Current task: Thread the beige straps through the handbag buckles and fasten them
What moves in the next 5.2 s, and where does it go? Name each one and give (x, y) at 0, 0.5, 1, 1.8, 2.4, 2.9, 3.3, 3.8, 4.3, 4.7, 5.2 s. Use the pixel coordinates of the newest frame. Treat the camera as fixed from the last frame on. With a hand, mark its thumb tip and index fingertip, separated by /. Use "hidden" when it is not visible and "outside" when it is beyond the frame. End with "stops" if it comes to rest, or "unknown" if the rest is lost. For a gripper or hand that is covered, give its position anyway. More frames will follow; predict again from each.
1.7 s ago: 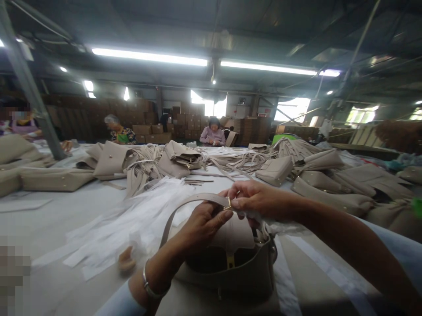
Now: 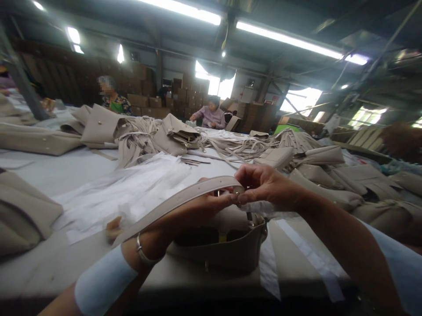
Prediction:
beige strap with white wrapping: (231, 183) (225, 183) (221, 174) (220, 192) (241, 190) (247, 193) (245, 195) (227, 193) (218, 190) (219, 194) (213, 199)
right hand: (241, 201)/(239, 185) (231, 202)/(236, 192) (228, 190)/(230, 190) (231, 200)/(225, 196) (262, 198)/(262, 194) (273, 174)/(270, 191) (272, 180)/(276, 194) (235, 208)/(223, 192) (231, 203)/(222, 197) (200, 171)/(195, 156) (136, 177)/(154, 187)

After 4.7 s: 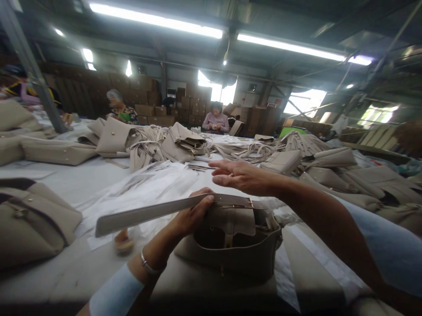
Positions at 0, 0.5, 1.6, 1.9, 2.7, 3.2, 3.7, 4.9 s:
beige strap with white wrapping: (231, 201) (227, 206) (248, 206) (243, 208) (227, 204) (222, 200) (218, 201) (220, 203)
left hand: (211, 194)/(214, 203) (222, 208)/(216, 195) (236, 212)/(230, 202) (237, 214)/(232, 203) (222, 208)/(220, 200) (216, 201)/(215, 198) (205, 218)/(205, 203) (213, 212)/(215, 199)
right hand: (213, 178)/(206, 164) (160, 187)/(175, 196) (255, 206)/(267, 215) (243, 208)/(258, 215) (232, 213)/(230, 206) (225, 203)/(227, 202) (225, 198)/(232, 201) (226, 198)/(230, 197)

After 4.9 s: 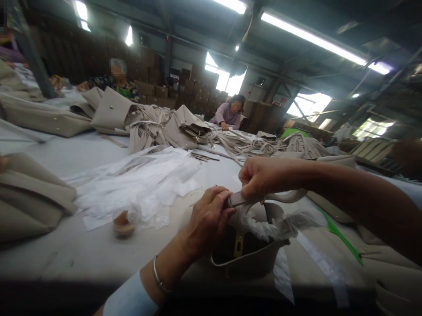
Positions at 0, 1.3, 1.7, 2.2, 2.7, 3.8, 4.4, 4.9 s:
beige handbag: (241, 246) (237, 248) (235, 244) (233, 246) (233, 244) (236, 249) (231, 241) (232, 240)
beige strap with white wrapping: (240, 198) (245, 213) (235, 210) (229, 210) (235, 207) (240, 214) (227, 202) (214, 195)
left hand: (230, 206)/(232, 193) (232, 215)/(234, 206) (228, 217)/(228, 205) (232, 218)/(232, 204) (228, 214)/(227, 200) (229, 219)/(228, 206) (211, 196)/(200, 210) (193, 189)/(184, 200)
right hand: (249, 194)/(253, 194) (245, 209)/(246, 212) (243, 209)/(243, 210) (233, 210)/(236, 213) (242, 206)/(242, 208) (239, 214)/(241, 212) (231, 204)/(233, 202) (217, 205)/(221, 198)

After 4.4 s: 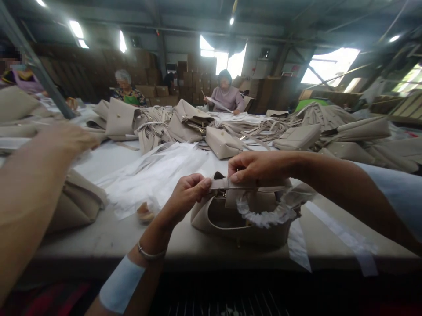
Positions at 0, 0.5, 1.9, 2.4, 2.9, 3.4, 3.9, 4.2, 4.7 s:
beige handbag: (241, 219) (241, 219) (242, 218) (241, 220) (238, 215) (235, 211) (237, 214) (240, 213) (237, 208)
beige strap with white wrapping: (228, 183) (216, 179) (226, 173) (240, 186) (228, 194) (225, 200) (231, 199) (221, 196) (217, 191)
left hand: (212, 179)/(204, 193) (195, 176)/(190, 187) (182, 177)/(180, 182) (205, 185)/(206, 179) (214, 198)/(209, 198) (214, 202)/(213, 205) (218, 196)/(216, 208) (215, 192)/(213, 199) (211, 189)/(210, 190)
right hand: (231, 184)/(235, 183) (219, 188)/(224, 181) (231, 180)/(241, 187) (258, 191)/(263, 185) (216, 189)/(228, 193) (220, 196)/(231, 203) (227, 195)/(238, 196) (220, 195)/(226, 199) (219, 193)/(228, 199)

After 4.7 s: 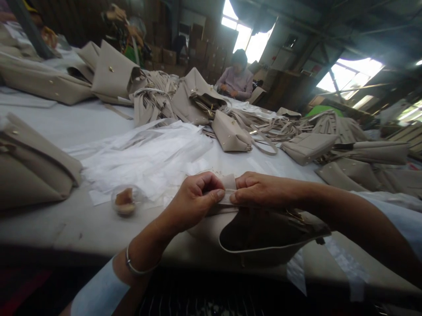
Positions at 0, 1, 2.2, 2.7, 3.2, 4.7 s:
beige handbag: (257, 228) (255, 228) (252, 237) (253, 238) (255, 235) (255, 232)
beige strap with white wrapping: (231, 198) (233, 203) (242, 223) (242, 223) (244, 223) (246, 219)
left hand: (224, 194)/(221, 194) (224, 200)/(223, 201) (225, 222)/(222, 224) (226, 219)/(222, 222) (230, 218)/(224, 223) (227, 215)/(220, 218)
right hand: (234, 202)/(244, 211) (234, 205)/(244, 212) (225, 207)/(253, 219) (226, 210)/(256, 220) (230, 209)/(262, 216) (234, 214)/(261, 217)

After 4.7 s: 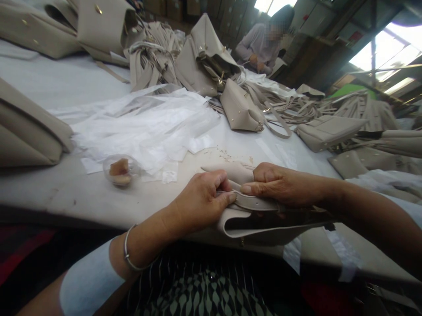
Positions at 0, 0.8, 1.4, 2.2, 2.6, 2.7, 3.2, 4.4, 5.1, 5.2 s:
beige handbag: (264, 218) (260, 212) (259, 210) (259, 210) (256, 208) (257, 209) (280, 223) hidden (349, 281) (349, 279)
beige strap with white wrapping: (254, 203) (241, 193) (238, 190) (241, 190) (239, 186) (241, 187) (278, 184) hidden hidden outside
left hand: (231, 196)/(223, 199) (237, 189)/(226, 197) (230, 185)/(223, 194) (231, 185)/(224, 192) (230, 183)/(221, 188) (233, 182)/(222, 188) (256, 204)/(258, 158) unknown
right hand: (240, 196)/(271, 202) (241, 194)/(261, 202) (241, 194)/(261, 205) (241, 188)/(263, 197) (236, 186)/(258, 198) (236, 188)/(256, 193) (253, 178)/(267, 191) unknown

